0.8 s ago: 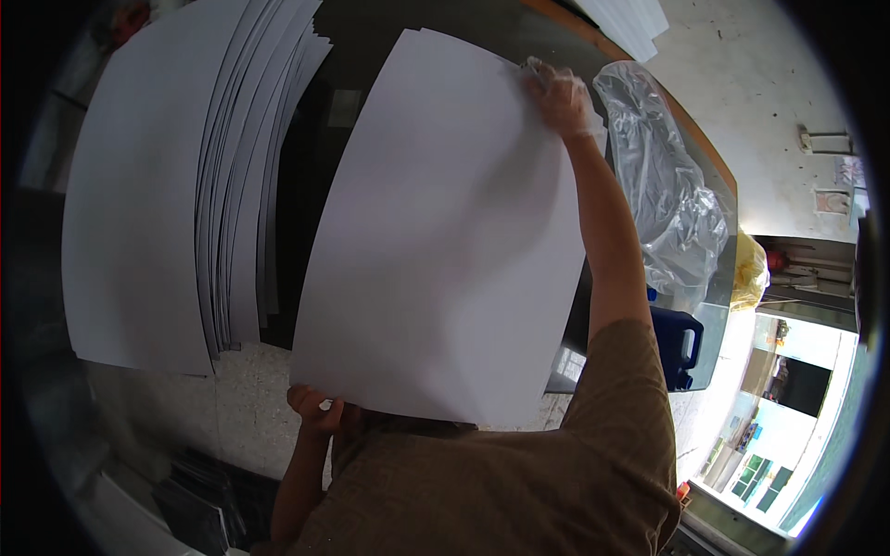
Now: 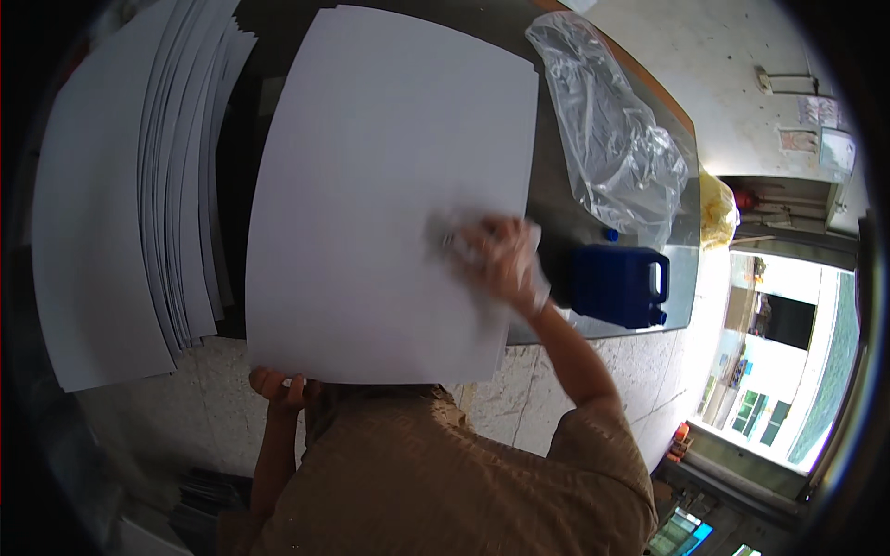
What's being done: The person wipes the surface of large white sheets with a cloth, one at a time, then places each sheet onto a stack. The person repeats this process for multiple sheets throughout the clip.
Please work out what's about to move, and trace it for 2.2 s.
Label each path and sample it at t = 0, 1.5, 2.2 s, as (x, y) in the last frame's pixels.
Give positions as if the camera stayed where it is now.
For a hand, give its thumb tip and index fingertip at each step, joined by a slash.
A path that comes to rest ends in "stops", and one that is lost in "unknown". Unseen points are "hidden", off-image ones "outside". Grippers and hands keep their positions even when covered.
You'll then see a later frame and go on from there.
crumpled grey cloth: (476, 246) (486, 378) (488, 348)
left hand: (317, 374)/(298, 379) (252, 353)/(253, 335) (271, 361)/(244, 339)
right hand: (459, 258)/(463, 228) (549, 355)/(512, 351) (523, 328)/(480, 318)

